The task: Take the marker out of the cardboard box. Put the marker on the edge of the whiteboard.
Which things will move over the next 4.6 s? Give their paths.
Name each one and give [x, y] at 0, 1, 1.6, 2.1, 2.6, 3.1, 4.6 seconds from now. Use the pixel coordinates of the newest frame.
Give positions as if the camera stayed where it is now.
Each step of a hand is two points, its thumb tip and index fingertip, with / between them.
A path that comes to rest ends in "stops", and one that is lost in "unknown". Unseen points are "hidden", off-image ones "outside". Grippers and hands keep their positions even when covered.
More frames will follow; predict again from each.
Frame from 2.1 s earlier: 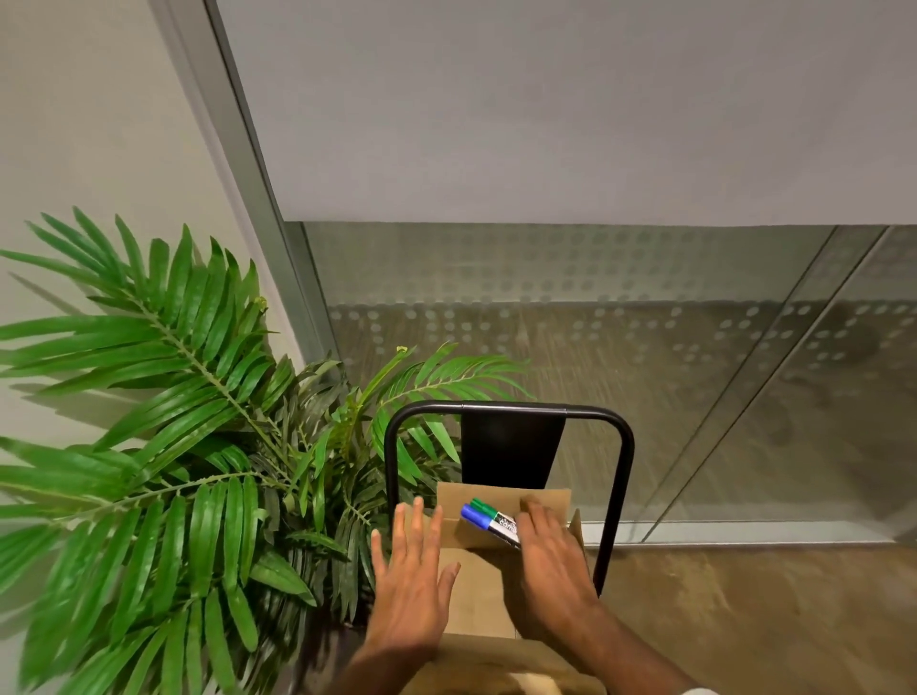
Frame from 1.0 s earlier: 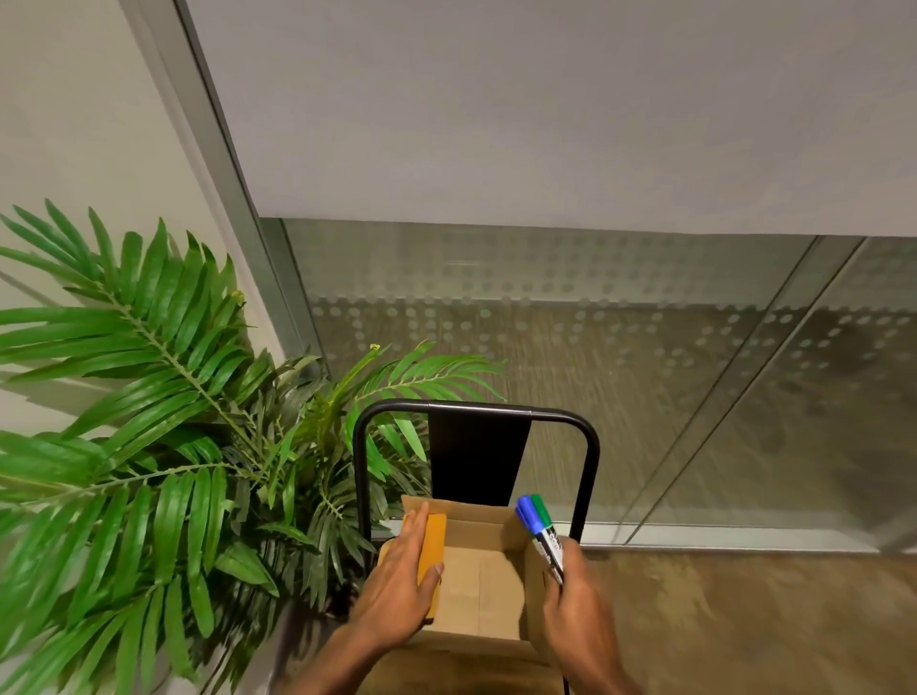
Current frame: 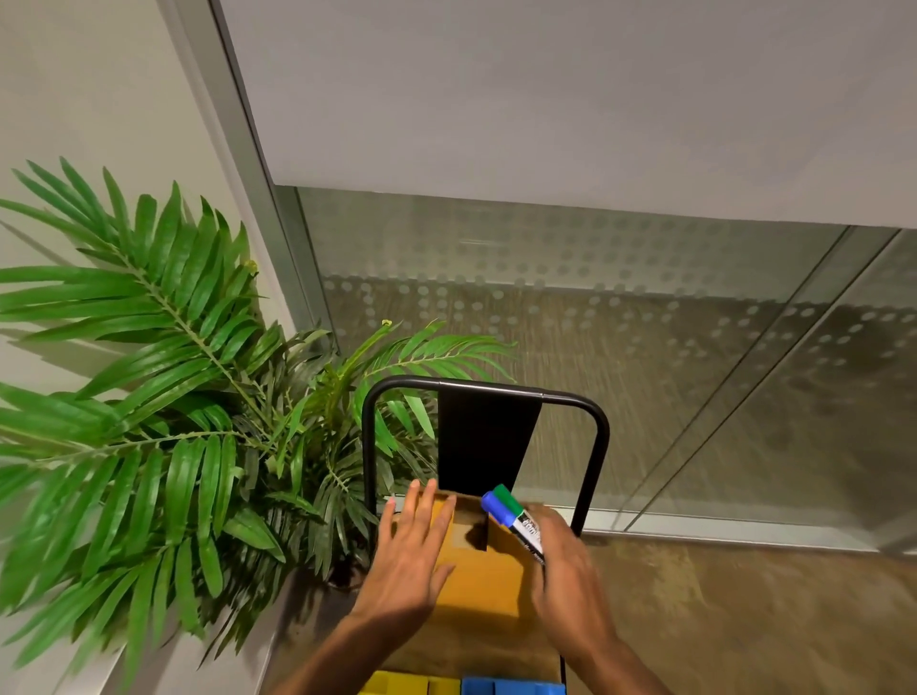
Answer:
bunch of blue and green capped markers: [520, 526] [458, 554] outside outside hidden hidden hidden
orange cardboard box: [477, 576] [460, 564] [456, 609] [456, 609] [456, 609] hidden hidden
left hand: [453, 567]/[447, 496] [425, 578]/[418, 528] outside outside unknown
right hand: [531, 556]/[526, 508] [476, 591]/[470, 536] outside outside unknown

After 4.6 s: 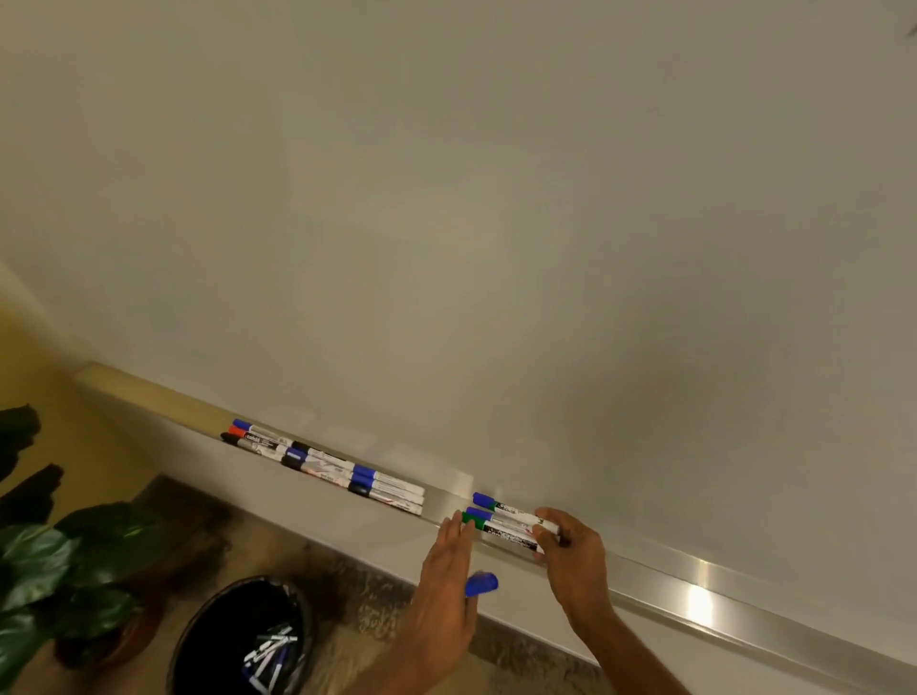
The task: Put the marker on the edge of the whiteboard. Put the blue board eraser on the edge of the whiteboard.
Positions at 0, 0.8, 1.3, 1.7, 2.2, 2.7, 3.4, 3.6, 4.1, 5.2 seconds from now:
bunch of blue and green capped markers: [510, 524] [469, 517] [468, 520] [464, 515] stops
blue-capped white marker: [461, 588] [461, 567] [452, 564] [460, 554] [487, 527] [554, 555] [532, 556] [538, 559] stops
left hand: [475, 581]/[464, 509] [499, 610]/[467, 497] [487, 609]/[460, 493] [500, 583]/[470, 501] [505, 502]/[498, 480] [513, 556]/[492, 508] [503, 633]/[500, 569] [535, 573]/[522, 521] [579, 587]/[543, 524] outside
right hand: [538, 532]/[534, 515] [498, 513]/[500, 509] [506, 521]/[502, 514] [510, 514]/[502, 510] [498, 553]/[485, 528] [573, 594]/[567, 569] [549, 577]/[547, 561] [558, 558]/[557, 550] [584, 589]/[617, 550] outside

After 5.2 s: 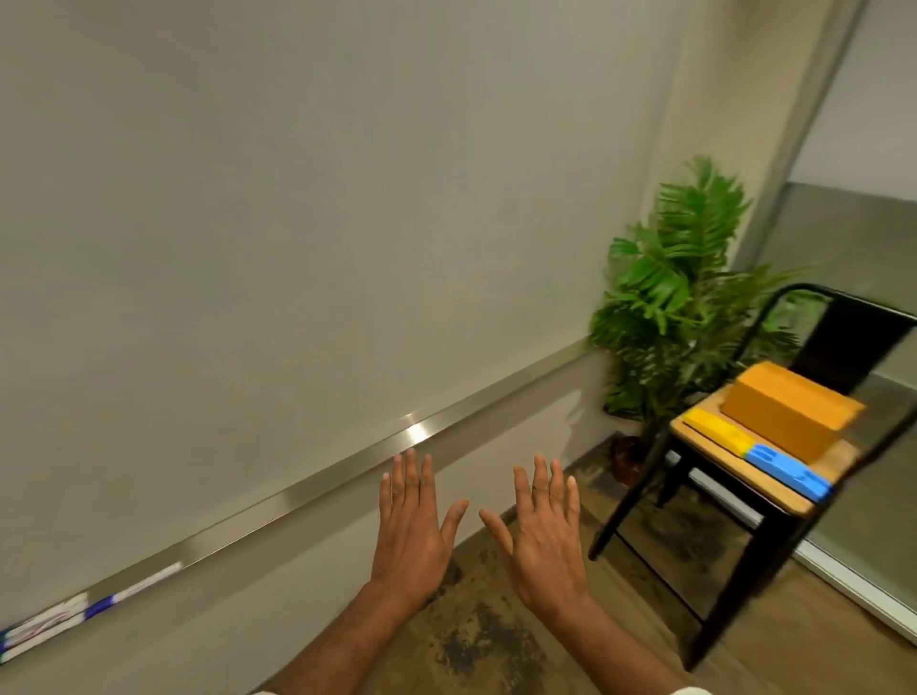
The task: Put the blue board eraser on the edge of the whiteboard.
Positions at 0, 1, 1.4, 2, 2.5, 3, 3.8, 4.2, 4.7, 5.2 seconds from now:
blue board eraser: [787, 471] [787, 471] [787, 471] [787, 471] [791, 472] [803, 454] [716, 385] [599, 387] [459, 415] [354, 464]
left hand: [463, 503]/[423, 451] [725, 411]/[706, 382] [784, 427]/[763, 401] [783, 453]/[781, 431] [781, 461]/[784, 442] [796, 442]/[799, 427] [710, 386]/[708, 362] [589, 394]/[587, 377] [450, 420]/[437, 395] [346, 468]/[320, 449]
right hand: [485, 511]/[521, 470] [752, 437]/[796, 442] [811, 442]/[846, 448] [816, 472]/[841, 457] [811, 483]/[814, 462] [826, 492]/[825, 450] [750, 419]/[743, 374] [634, 423]/[621, 372] [493, 430]/[474, 394] [397, 475]/[365, 442]

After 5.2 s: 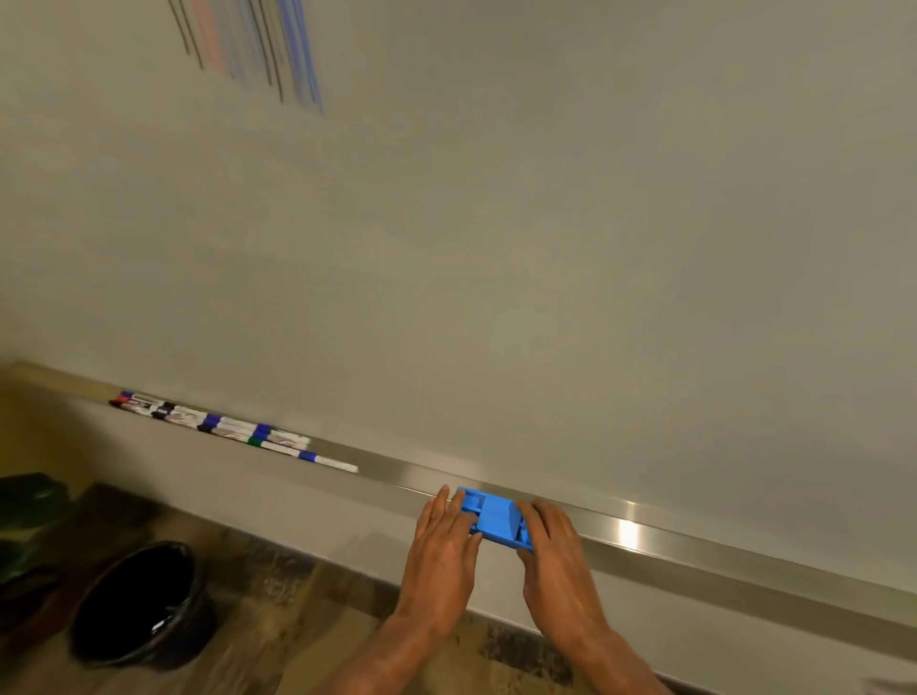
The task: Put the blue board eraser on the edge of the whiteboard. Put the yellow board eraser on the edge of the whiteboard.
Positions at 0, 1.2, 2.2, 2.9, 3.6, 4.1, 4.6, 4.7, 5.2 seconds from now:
blue board eraser: [497, 519] [416, 477] stops
left hand: [476, 526]/[468, 485] [398, 481]/[390, 450] [428, 475]/[415, 445] [620, 566]/[569, 490] outside/[744, 586] outside outside outside outside
right hand: [526, 575]/[516, 512] [428, 526]/[423, 475] [455, 473]/[463, 460] [626, 568]/[667, 524] outside outside outside outside outside

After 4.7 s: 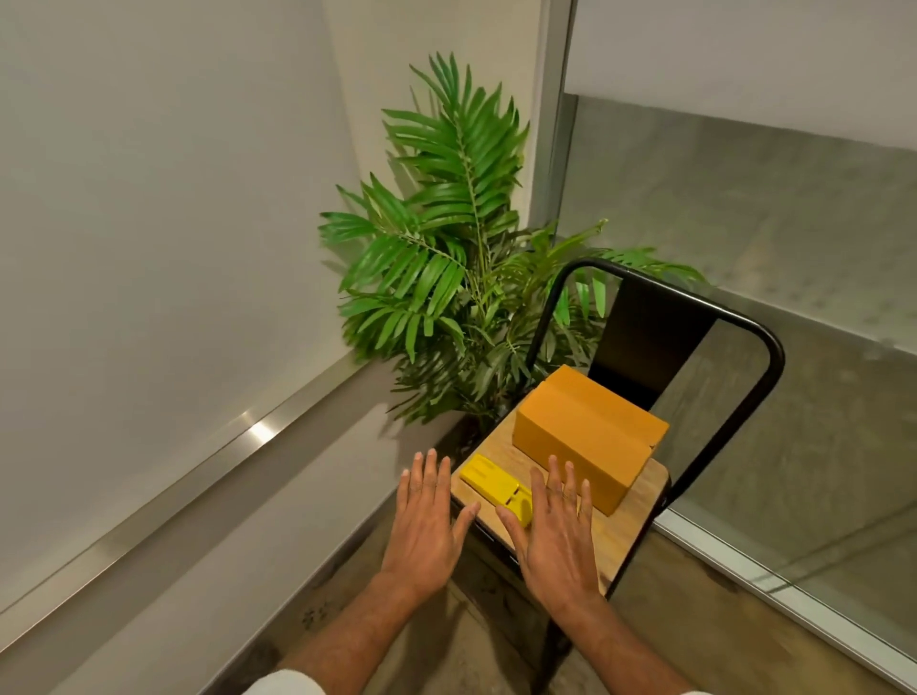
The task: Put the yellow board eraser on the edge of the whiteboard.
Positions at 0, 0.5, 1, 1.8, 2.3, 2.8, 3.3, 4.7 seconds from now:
yellow board eraser: [499, 489] [499, 489] [495, 482] [393, 476] [148, 583] outside outside outside
left hand: [475, 502]/[444, 453] [483, 495]/[470, 460] [486, 497]/[478, 462] [379, 506]/[373, 470] [116, 619]/[103, 578] outside outside outside
right hand: [503, 507]/[538, 473] [508, 503]/[532, 467] [504, 531]/[513, 493] [434, 519]/[409, 465] [195, 620]/[149, 572] outside outside outside

